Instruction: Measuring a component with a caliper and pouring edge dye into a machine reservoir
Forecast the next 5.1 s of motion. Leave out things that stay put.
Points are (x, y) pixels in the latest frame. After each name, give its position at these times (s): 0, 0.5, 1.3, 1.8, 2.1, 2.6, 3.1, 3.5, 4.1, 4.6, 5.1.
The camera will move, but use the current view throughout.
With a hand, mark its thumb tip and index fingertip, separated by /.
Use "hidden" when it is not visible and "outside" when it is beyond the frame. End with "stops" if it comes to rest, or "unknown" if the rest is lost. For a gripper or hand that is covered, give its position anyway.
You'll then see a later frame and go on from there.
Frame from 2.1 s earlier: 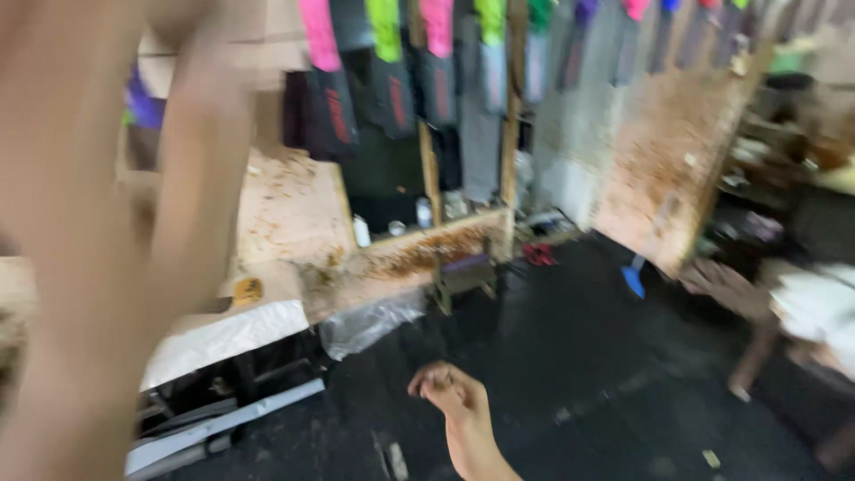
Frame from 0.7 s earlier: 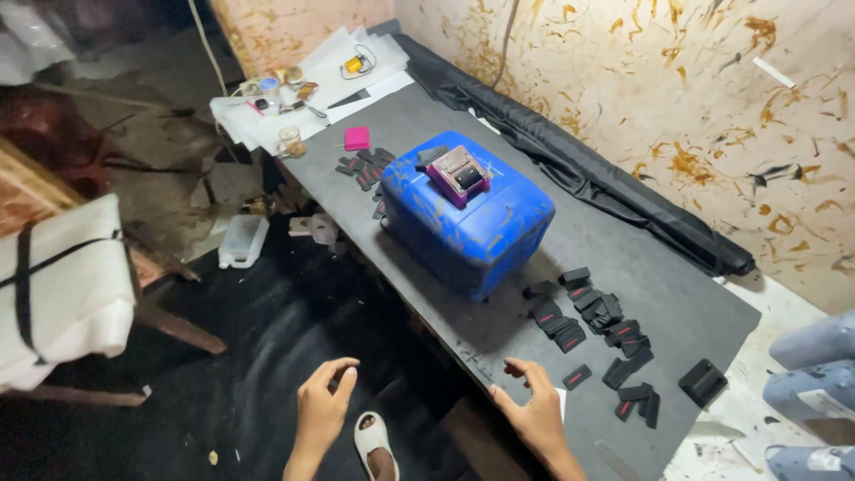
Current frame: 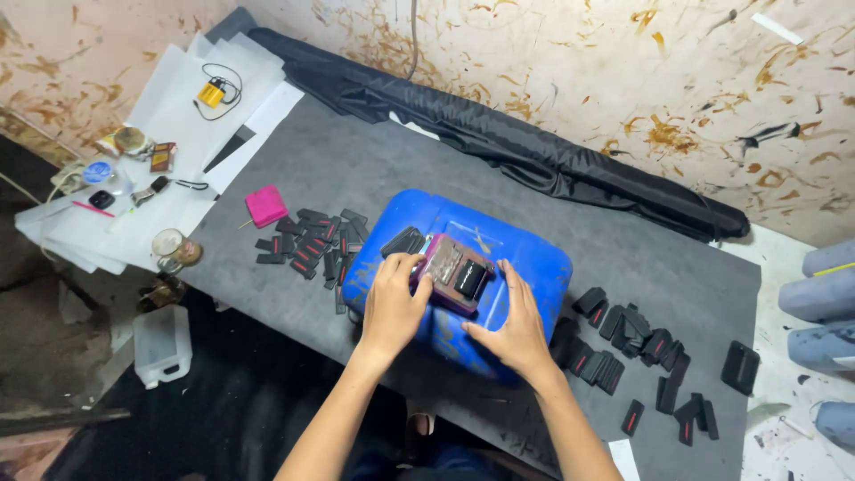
brown forked metal scraper plate: (446, 263) (454, 270) (460, 275) (443, 283) (390, 264) (357, 280) (349, 281) (352, 293) (401, 346) (502, 441) outside
left hand: (427, 277)/(424, 259) (432, 267)/(426, 268) (440, 268)/(436, 271) (414, 278)/(421, 278) (377, 270)/(381, 273) (347, 290)/(350, 280) (334, 289)/(334, 284) (333, 299)/(340, 298) (387, 353)/(400, 344) (510, 478)/(516, 448) outside
right hand: (467, 328)/(505, 261) (463, 319)/(502, 255) (467, 318)/(505, 252) (467, 321)/(518, 252) (466, 321)/(522, 250) (534, 317)/(577, 290) (545, 359)/(579, 340) (504, 378)/(531, 371) (393, 380)/(404, 377) (503, 476)/outside outside

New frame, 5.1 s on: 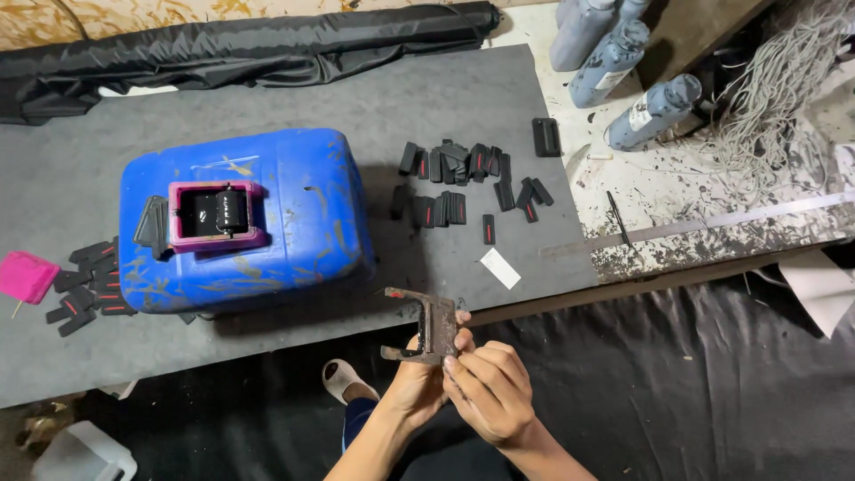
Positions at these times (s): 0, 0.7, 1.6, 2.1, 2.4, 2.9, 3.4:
brown forked metal scraper plate: (433, 329) (471, 325) (407, 353) (349, 371) (373, 348) (509, 307) (551, 295)
thin small stick: hidden hidden hidden (380, 296) (403, 295) hidden hidden
left hand: (460, 341)/(464, 317) (467, 344)/(459, 319) (423, 368)/(409, 351) (355, 394)/(354, 360) (375, 368)/(378, 340) (509, 320)/(506, 304) (551, 306)/(546, 294)
right hand: (447, 362)/(450, 360) (482, 351)/(487, 358) (451, 309)/(446, 306) (402, 298)/(389, 288) (418, 299)/(417, 297) (501, 280)/(500, 272) (596, 259)/(591, 242)

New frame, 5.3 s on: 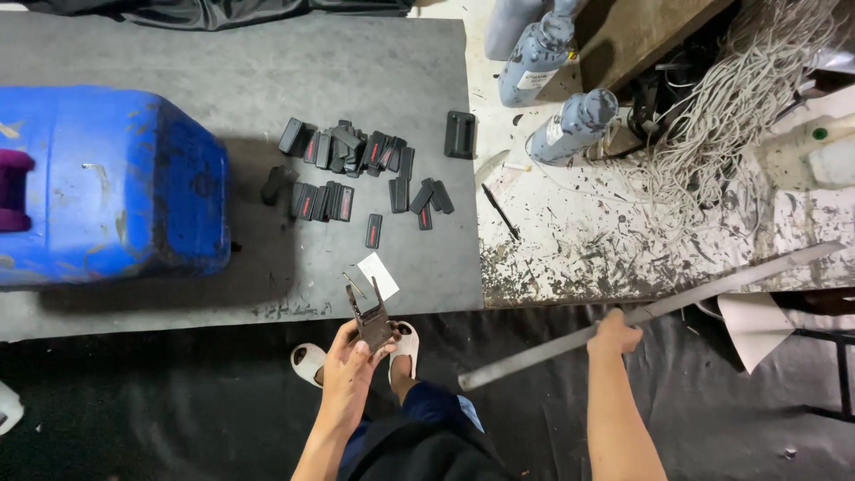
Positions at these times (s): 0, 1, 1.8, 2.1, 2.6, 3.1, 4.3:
brown forked metal scraper plate: (373, 325) (365, 323) (302, 367) (267, 398) (222, 404) (224, 402) (231, 411)
long steel ruler: (651, 311) (752, 331) (550, 329) (466, 348) (409, 414) stops
left hand: (365, 342)/(374, 320) (354, 350)/(369, 316) (328, 404)/(293, 333) (306, 422)/(243, 362) (276, 412)/(184, 379) (276, 416)/(179, 394) (275, 426)/(188, 404)
right hand: (616, 316)/(631, 325) (716, 322)/(717, 347) (502, 385)/(488, 376) (455, 417)/(456, 364) (427, 472)/(412, 440) (432, 472)/(414, 440) (433, 463)/(412, 437)

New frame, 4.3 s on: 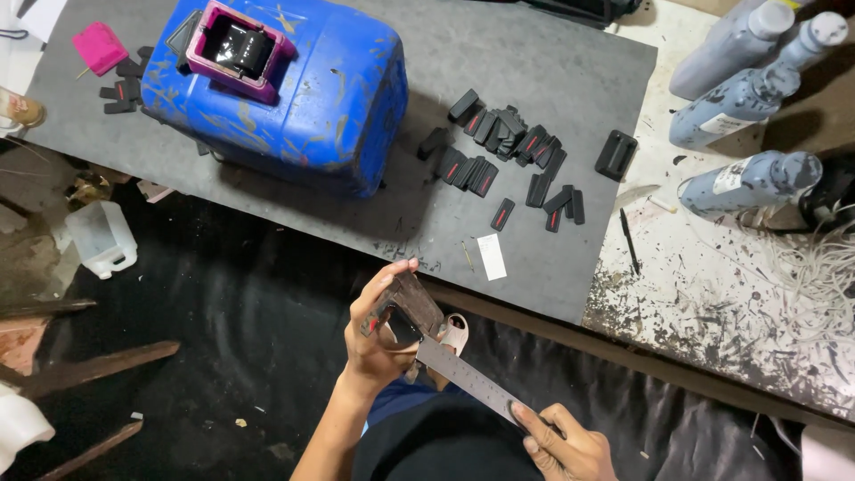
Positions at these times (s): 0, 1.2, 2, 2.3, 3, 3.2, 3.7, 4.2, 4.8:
brown forked metal scraper plate: (413, 305) (435, 328) (403, 354) (365, 363) (191, 319) (138, 310) (41, 315) (105, 372) (79, 400)
long steel ruler: (488, 393) (482, 388) (465, 377) (435, 363) (370, 278) (341, 267) (268, 251) (275, 273) (320, 274)
left hand: (437, 334)/(390, 283) (460, 343)/(418, 305) (431, 383)/(417, 307) (376, 395)/(375, 312) (165, 362)/(220, 276) (106, 353)/(173, 267) (20, 350)/(71, 280) (99, 394)/(119, 346) (66, 429)/(102, 375)
right hand: (532, 435)/(521, 402) (520, 427)/(511, 394) (505, 409)/(493, 381) (475, 391)/(461, 365) (394, 323)/(390, 289) (367, 308)/(360, 276) (299, 280)/(279, 255) (290, 284)/(284, 269) (298, 267)/(307, 253)

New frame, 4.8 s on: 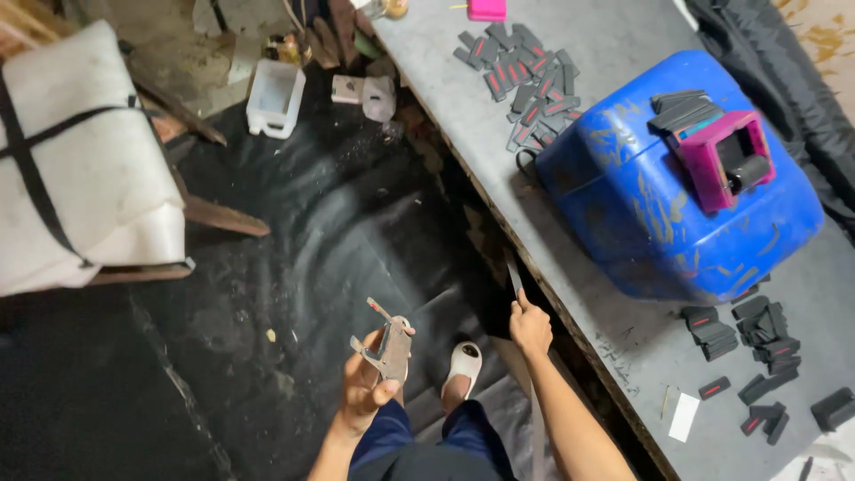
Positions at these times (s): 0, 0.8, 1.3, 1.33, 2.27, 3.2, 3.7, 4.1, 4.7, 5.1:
brown forked metal scraper plate: (393, 350) (405, 307) (414, 307) (415, 308) (506, 354) (535, 388) (529, 390) (525, 385) (539, 387) (554, 400)
long steel ruler: (526, 321) (540, 310) (562, 319) (562, 321) (543, 469) outside (607, 441) (595, 450) outside outside
left hand: (394, 383)/(403, 331) (399, 341)/(421, 289) (409, 340)/(430, 297) (410, 340)/(432, 297) (504, 385)/(513, 340) (534, 418)/(542, 370) (530, 422)/(534, 369) (526, 418)/(531, 364) (540, 419)/(548, 367) (554, 432)/(561, 380)
right hand: (516, 303)/(519, 290) (539, 321)/(542, 307) (560, 328)/(558, 314) (559, 330)/(556, 316) (581, 446)/(563, 452) outside (588, 452)/(613, 449) (586, 463)/(599, 449) outside/(570, 477) (594, 472)/(574, 470)

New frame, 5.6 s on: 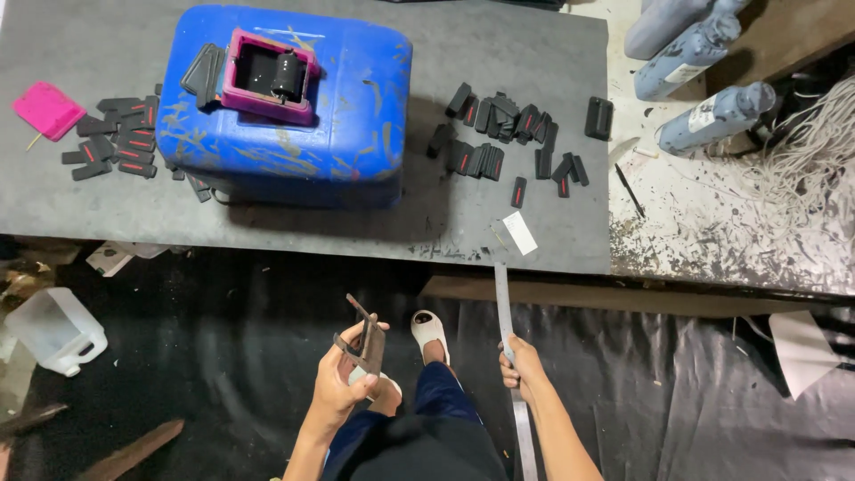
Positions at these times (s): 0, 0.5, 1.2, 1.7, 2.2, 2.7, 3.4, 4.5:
brown forked metal scraper plate: (370, 346) (403, 331) (450, 303) (461, 279) (489, 266) (600, 234) (647, 219) (614, 230)
long steel ruler: (512, 363) (546, 353) (581, 284) (638, 289) (722, 289) (750, 253) (831, 241) (831, 241)
dye-stained grey bottle with white label: (715, 118) (715, 118) (715, 118) (715, 118) (715, 118) (715, 118) (717, 119) (748, 215)
left hand: (377, 372)/(375, 322) (381, 368)/(421, 288) (433, 343)/(470, 260) (471, 300)/(462, 253) (498, 281)/(487, 248) (613, 247)/(594, 219) (665, 230)/(645, 215) (633, 237)/(600, 228)
right hand: (511, 335)/(502, 347) (553, 366)/(535, 372) (591, 307)/(575, 296) (639, 298)/(633, 294) (657, 260)/(666, 250) (630, 250)/(633, 233) (701, 137)/(744, 102) (750, 223)/(770, 204)

